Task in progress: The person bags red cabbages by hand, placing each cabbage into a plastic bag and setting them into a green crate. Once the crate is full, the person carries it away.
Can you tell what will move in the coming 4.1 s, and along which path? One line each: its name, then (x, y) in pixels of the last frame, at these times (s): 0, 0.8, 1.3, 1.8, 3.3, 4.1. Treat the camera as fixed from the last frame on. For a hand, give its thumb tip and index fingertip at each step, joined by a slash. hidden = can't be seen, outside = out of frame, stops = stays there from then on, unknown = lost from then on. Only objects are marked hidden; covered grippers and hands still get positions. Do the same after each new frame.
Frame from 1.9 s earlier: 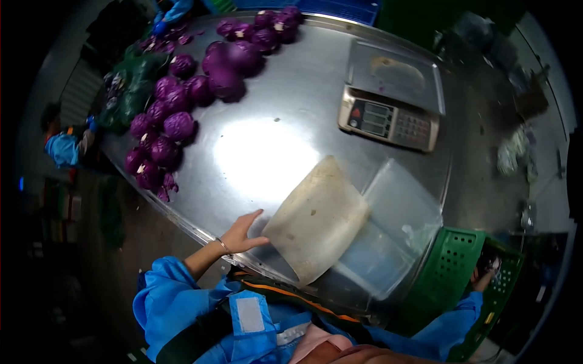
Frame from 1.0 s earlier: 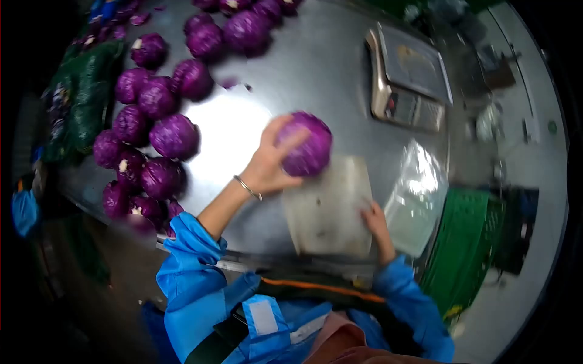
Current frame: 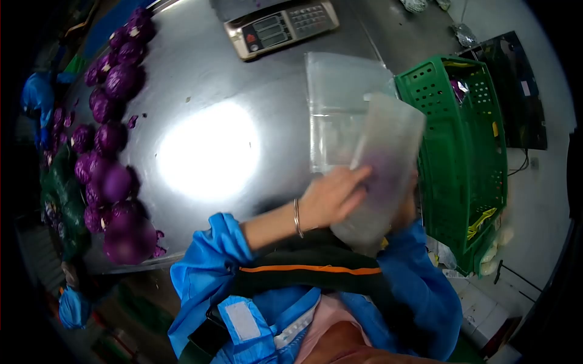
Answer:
translucent beige plastic sheet: (381, 168) (342, 210) (297, 206) (297, 206) (285, 172) (329, 97)
red cabbage: (383, 177) (349, 214) (290, 178) (290, 178) (209, 171) (177, 217)
clear plastic bag: hidden (283, 131) (262, 116) (274, 124) (217, 160) (199, 207)
left hand: (355, 190)/(360, 163) (305, 163)/(304, 157) (262, 157)/(246, 154) (257, 163)/(258, 164) (189, 156)/(197, 162) (204, 234)/(209, 236)
right hand: (400, 162)/(375, 153) (347, 196)/(351, 177) (303, 148)/(311, 142) (310, 163)/(308, 157) (281, 188)/(272, 186) (211, 262)/(199, 258)

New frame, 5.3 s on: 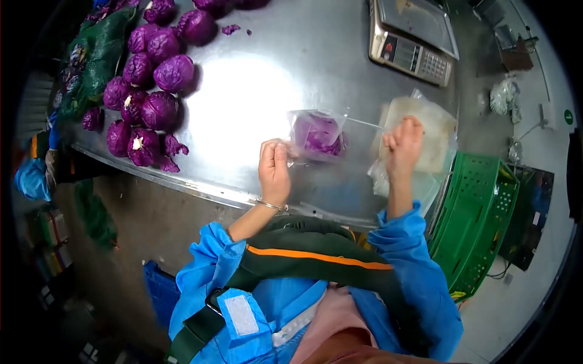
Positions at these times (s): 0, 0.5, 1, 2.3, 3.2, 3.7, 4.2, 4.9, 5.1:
translucent beige plastic sheet: (423, 132) (423, 132) (423, 132) (423, 132) (402, 145) (338, 159) (330, 139) (315, 156) (310, 118)
red cabbage: (318, 135) (318, 135) (304, 200) (360, 197) (490, 178) (496, 186) hidden hidden hidden
large red cabbage: outside outside outside outside outside outside outside (307, 83) (324, 149)
clear plastic bag: (317, 136) (306, 165) (307, 189) (349, 190) (486, 176) (495, 187) hidden hidden hidden
left hand: (281, 146)/(289, 147) (261, 162)/(272, 159) (254, 172)/(261, 175) (324, 194)/(323, 165) (372, 130)/(371, 125) (291, 202)/(288, 195) outside (294, 101)/(295, 55) (319, 178)/(334, 150)
right hand: (406, 122)/(402, 117) (375, 176)/(378, 155) (360, 167)/(356, 176) (384, 206)/(368, 191) (492, 185)/(485, 177) (487, 187)/(491, 183) (359, 163)/(373, 146) (353, 144)/(352, 141) (347, 149)/(352, 147)

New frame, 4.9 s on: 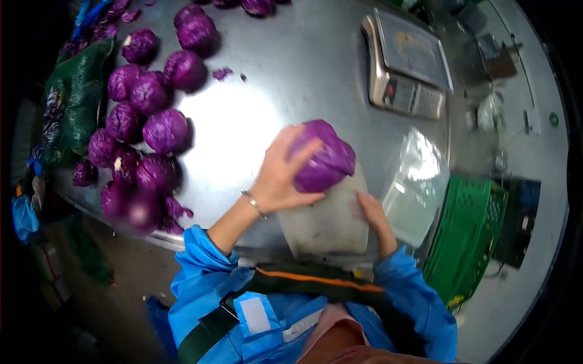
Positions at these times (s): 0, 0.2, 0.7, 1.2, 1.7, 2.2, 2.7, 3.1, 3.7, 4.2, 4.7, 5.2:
translucent beige plastic sheet: (326, 217) (323, 187) (355, 232) (376, 224) (399, 224) (383, 218) (380, 231) (363, 236) (365, 244) (362, 237) (361, 247) (357, 248)
large red cabbage: (321, 157) (335, 210) (362, 226) (374, 230) (384, 233) (374, 232) (371, 238) (352, 228) (365, 236) (359, 242) (356, 248) (352, 241)
clear plastic bag: hidden hidden hidden hidden (403, 174) (389, 158) (365, 155) (342, 143) (331, 151) (332, 151) (334, 155) (341, 165)
left hand: (315, 187)/(315, 140) (333, 240)/(348, 219) (358, 221)/(348, 193) (414, 184)/(416, 177) (389, 164)/(397, 161) (368, 153)/(367, 147) (350, 181)/(344, 179) (311, 175)/(313, 170) (348, 223)/(349, 206) (327, 173)/(326, 171) (328, 174)/(326, 171) (336, 186)/(337, 184)
right hand: (359, 197)/(356, 192) (357, 210)/(358, 201) (371, 216)/(372, 194) (388, 201)/(377, 202) (389, 220)/(386, 210) (380, 211)/(372, 204) (372, 215)/(373, 202) (361, 206)/(351, 199) (353, 189)/(349, 182) (367, 211)/(360, 205) (363, 216)/(355, 210) (353, 198)/(348, 194)

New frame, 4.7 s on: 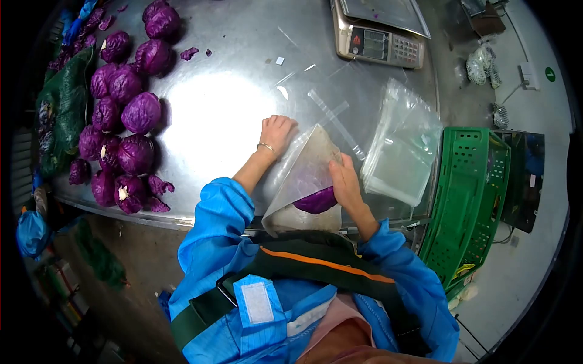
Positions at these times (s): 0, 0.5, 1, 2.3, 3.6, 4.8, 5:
translucent beige plastic sheet: (306, 180) (299, 181) (283, 215) (283, 215) (283, 215) (342, 212) (338, 211)
large red cabbage: (314, 191) (308, 183) (285, 177) (285, 177) (285, 177) (330, 156) (326, 157)
clear plastic bag: (299, 107) (299, 110) (286, 125) (289, 150) (299, 131) (320, 136) (315, 138)
left hand: (297, 128)/(294, 126) (299, 135)/(299, 132) (265, 163)/(263, 160) (277, 191)/(279, 185) (270, 173)/(266, 163) (298, 140)/(304, 127) (289, 147)/(295, 133)
right hand: (334, 164)/(327, 161) (322, 148)/(319, 145) (319, 150)/(315, 142) (323, 186)/(322, 182) (325, 181)/(329, 164) (379, 187)/(367, 155) (376, 188)/(363, 153)

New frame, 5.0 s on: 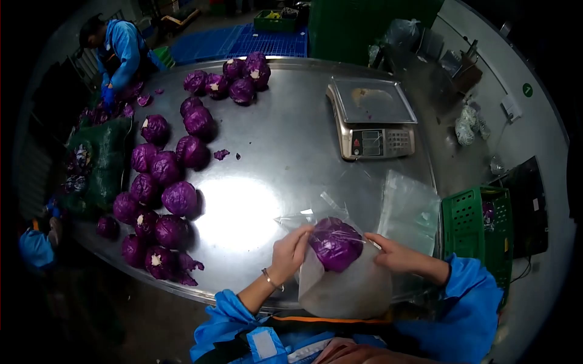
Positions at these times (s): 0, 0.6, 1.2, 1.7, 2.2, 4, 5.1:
translucent beige plastic sheet: (346, 280) (352, 284) (398, 237) (405, 236) stops
large red cabbage: (335, 243) (325, 242) (312, 227) (312, 227) (312, 227) (312, 227) (324, 270)
clear plastic bag: (326, 229) (322, 243) (311, 248) (311, 256) (307, 239) (300, 223) (329, 278)
left hand: (308, 236)/(312, 227) (307, 237)/(310, 231) (305, 280)/(300, 282) (291, 264)/(291, 265) (286, 249)/(289, 256) (272, 223)/(266, 203) (291, 256)/(291, 259)
right hand: (375, 260)/(364, 237) (385, 263)/(371, 245) (486, 303)/(486, 295) (314, 285)/(308, 278) (294, 285)/(293, 277) (408, 300)/(407, 292) (400, 259)/(397, 261)

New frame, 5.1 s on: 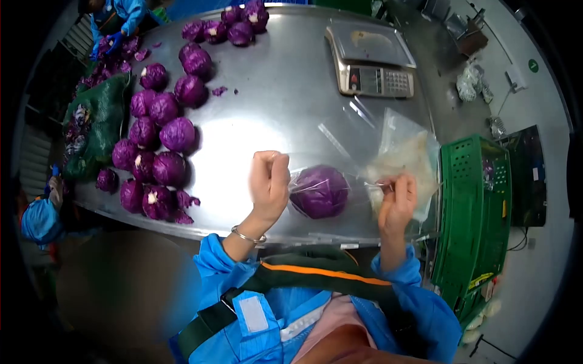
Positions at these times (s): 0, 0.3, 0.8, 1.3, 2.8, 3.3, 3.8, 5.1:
translucent beige plastic sheet: (405, 168) (405, 168) (405, 168) (405, 168) (352, 176) (331, 172) (306, 161) (383, 175)
large red cabbage: (320, 191) (316, 208) (304, 223) (360, 200) hidden hidden hidden hidden
red cabbage: (190, 91) (190, 91) (190, 91) (190, 91) (190, 91) (194, 90) (325, 186) (383, 198)
clear plastic bag: (323, 188) (320, 204) (309, 219) (377, 204) hidden hidden hidden hidden
left hand: (283, 154)/(283, 160) (288, 178)/(289, 186) (294, 211)/(298, 191) (369, 216)/(381, 185) (211, 114)/(184, 97) (206, 94)/(191, 75) (326, 203)/(331, 169) (387, 189)/(373, 159)
right hand: (398, 174)/(395, 177) (366, 190)/(366, 201) (329, 223)/(329, 203) (408, 201)/(389, 192) (314, 210)/(315, 185) (367, 196)/(379, 187) (341, 184)/(347, 180) (383, 183)/(382, 173)

